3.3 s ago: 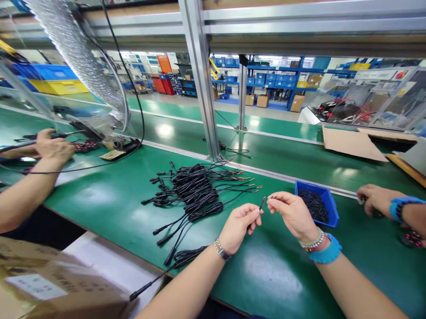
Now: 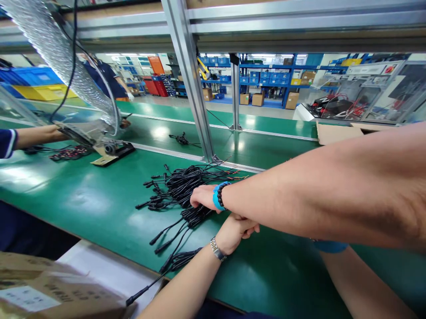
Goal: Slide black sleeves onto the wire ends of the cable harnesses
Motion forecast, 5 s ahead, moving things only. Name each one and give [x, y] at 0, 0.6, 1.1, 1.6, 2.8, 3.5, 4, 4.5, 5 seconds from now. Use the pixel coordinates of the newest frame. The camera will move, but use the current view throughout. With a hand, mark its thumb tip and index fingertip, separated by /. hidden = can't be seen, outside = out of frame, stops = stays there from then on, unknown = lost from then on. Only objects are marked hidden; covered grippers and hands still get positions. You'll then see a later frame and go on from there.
black cable harness: [185, 258] [184, 258] [181, 259] [170, 264] [182, 259] stops
black cable harness: hidden hidden [196, 206] [189, 223] [197, 235] stops
left hand: [258, 224]/[255, 230] [260, 222]/[255, 230] [271, 270]/[272, 256] [226, 207]/[232, 198] [252, 207]/[255, 210] [252, 208]/[251, 211] [253, 209]/[251, 212] stops

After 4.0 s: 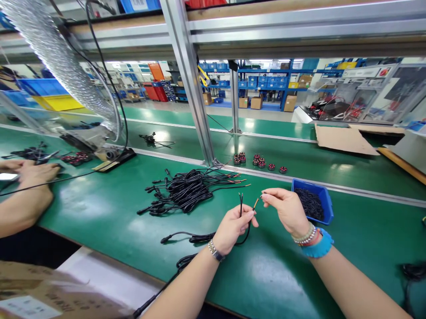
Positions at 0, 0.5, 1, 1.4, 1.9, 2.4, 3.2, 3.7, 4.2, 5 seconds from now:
black cable harness: [187, 261] [187, 262] [187, 262] [186, 262] [186, 262] [185, 262] [185, 262] [186, 261] [189, 262] [246, 131]
black cable harness: [201, 237] [201, 238] [201, 238] [201, 239] [202, 238] [201, 238] [201, 237] [201, 237] [202, 237] [244, 135]
left hand: [255, 212]/[253, 216] [255, 212]/[253, 216] [254, 213]/[255, 216] [258, 217]/[258, 222] [257, 216]/[257, 221] [256, 214]/[253, 217] [256, 215]/[252, 218] [256, 214]/[253, 218] [244, 204]/[251, 206] [205, 205]/[206, 197]
right hand: [262, 196]/[261, 194] [262, 197]/[261, 196] [263, 200]/[257, 200] [264, 200]/[259, 197] [260, 208]/[253, 200] [299, 198]/[299, 200] [261, 196]/[260, 198] [257, 205]/[258, 208] [241, 219]/[235, 219] [276, 98]/[278, 102]

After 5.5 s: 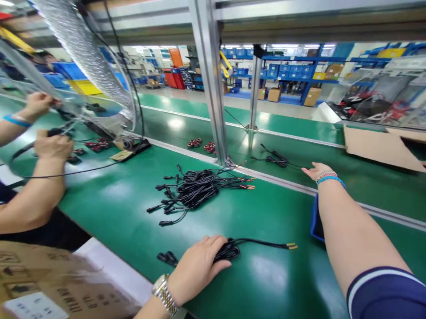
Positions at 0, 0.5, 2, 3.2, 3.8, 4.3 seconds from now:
pair of black cable harnesses: [225, 251] [212, 259] [204, 272] stops
left hand: [227, 261]/[229, 244] [271, 255]/[273, 251] [275, 239]/[276, 236] [275, 236]/[277, 231] [273, 237]/[276, 237] [272, 236]/[275, 237]
right hand: [305, 158]/[305, 159] [329, 229]/[326, 231] [286, 225]/[284, 225] [276, 235]/[272, 237] [286, 228]/[282, 226] [286, 227]/[282, 227]

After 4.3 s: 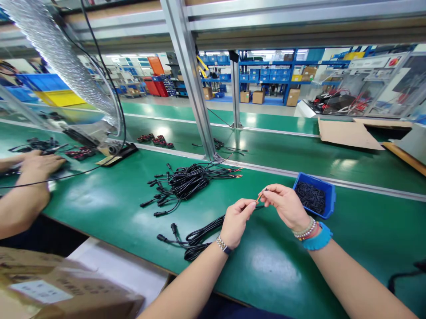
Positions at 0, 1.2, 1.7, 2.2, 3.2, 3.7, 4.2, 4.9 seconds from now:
left hand: [255, 203]/[258, 206] [256, 205]/[257, 207] [256, 206]/[255, 207] [254, 205]/[253, 206] [261, 214]/[269, 214] [259, 206]/[264, 211] [258, 205]/[259, 217] [255, 203]/[257, 205]
right hand: [264, 192]/[262, 194] [264, 193]/[263, 192] [258, 201]/[258, 191] [262, 194]/[262, 194] [266, 213]/[263, 216] [306, 184]/[304, 189] unknown

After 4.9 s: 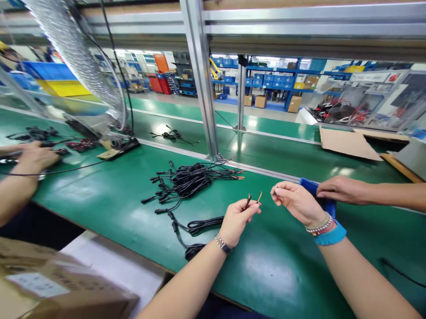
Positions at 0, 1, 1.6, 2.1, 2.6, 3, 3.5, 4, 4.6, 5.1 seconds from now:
right hand: [276, 191]/[275, 193] [267, 193]/[266, 192] [264, 196]/[264, 197] [269, 191]/[269, 191] [261, 200]/[261, 193] [270, 192]/[269, 192] [270, 191]/[270, 193] [270, 192]/[268, 193] [270, 192]/[269, 194] [262, 203]/[262, 206]

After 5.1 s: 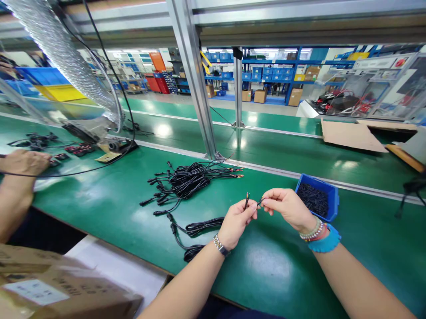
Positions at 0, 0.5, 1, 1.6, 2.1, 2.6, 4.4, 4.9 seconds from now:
pair of black cable harnesses: [200, 234] [200, 237] [258, 178] [180, 212] hidden hidden hidden hidden
pile of black cable harnesses: [188, 179] [188, 179] [179, 180] [183, 177] [187, 182] [216, 179] hidden hidden
left hand: [257, 204]/[257, 211] [250, 198]/[257, 199] [211, 180]/[207, 168] [170, 171]/[168, 164] [160, 172]/[156, 164] [160, 172]/[155, 164] [188, 213]/[190, 194] unknown
right hand: [260, 202]/[260, 205] [262, 209]/[255, 209] [232, 137]/[241, 147] [202, 161]/[197, 163] unknown

